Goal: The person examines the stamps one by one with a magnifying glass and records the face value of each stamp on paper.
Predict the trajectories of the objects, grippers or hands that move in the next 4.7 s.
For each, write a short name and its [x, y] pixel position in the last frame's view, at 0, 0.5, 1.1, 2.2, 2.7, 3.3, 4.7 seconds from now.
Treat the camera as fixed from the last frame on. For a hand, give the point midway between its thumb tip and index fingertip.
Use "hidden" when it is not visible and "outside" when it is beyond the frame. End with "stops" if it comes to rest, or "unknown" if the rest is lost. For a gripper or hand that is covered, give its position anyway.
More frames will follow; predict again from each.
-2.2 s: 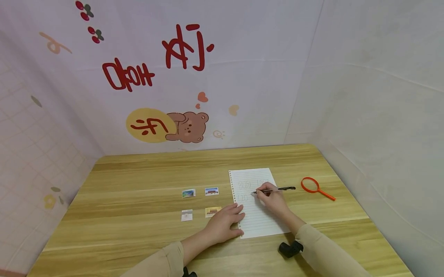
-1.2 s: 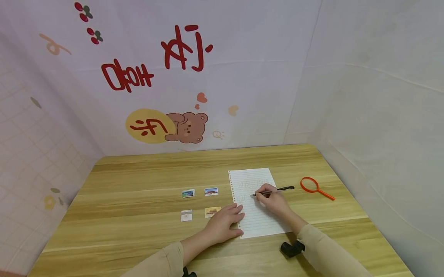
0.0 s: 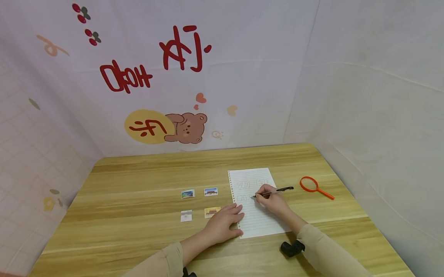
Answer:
black pen: [273, 192] [275, 194] [277, 191] [276, 201] [281, 200] [301, 201] [304, 206]
right hand: [258, 198] [259, 200] [260, 194] [268, 187] [274, 184] [293, 188] [305, 186]

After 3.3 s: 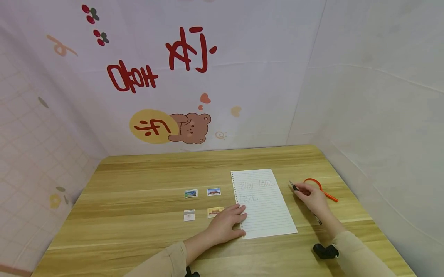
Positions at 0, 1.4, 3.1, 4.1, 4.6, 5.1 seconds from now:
orange-red magnifying glass: [320, 189] [320, 189] [321, 191] [310, 183] [280, 181] [249, 185]
right hand: [297, 190] [309, 187] [328, 194] [317, 187] [288, 185] [256, 187]

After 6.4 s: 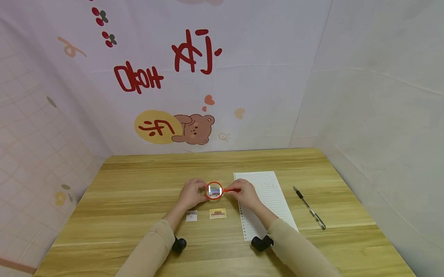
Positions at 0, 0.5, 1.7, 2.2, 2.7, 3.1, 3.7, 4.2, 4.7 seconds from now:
orange-red magnifying glass: [223, 191] [223, 192] [223, 191] [245, 186] [288, 183] [311, 186] [325, 193] stops
left hand: [209, 195] [209, 195] [209, 194] [211, 194] [217, 194] [235, 206] [248, 221] [250, 227] [249, 228]
right hand: [227, 192] [227, 194] [227, 193] [251, 189] [295, 187] [319, 191] [331, 197] stops

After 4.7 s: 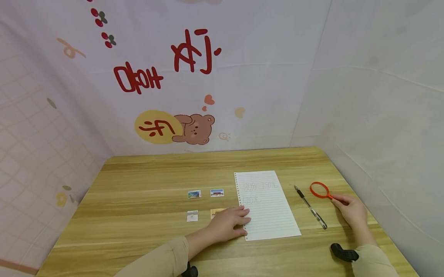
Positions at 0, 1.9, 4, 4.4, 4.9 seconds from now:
black pen: [311, 207] [311, 207] [306, 203] [302, 202] [309, 191]
right hand: [335, 199] [304, 197] [299, 189] [297, 187] [291, 186]

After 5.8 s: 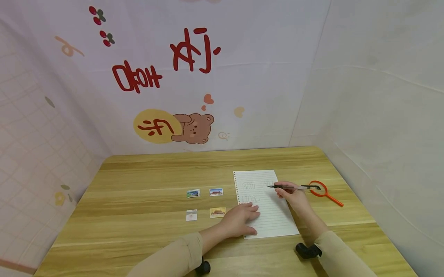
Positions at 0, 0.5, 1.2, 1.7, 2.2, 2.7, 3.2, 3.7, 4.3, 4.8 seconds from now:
right hand: [276, 188] [276, 190] [272, 194] [272, 194] [272, 196] [274, 193] [273, 194] [277, 196] [274, 193] [276, 192]

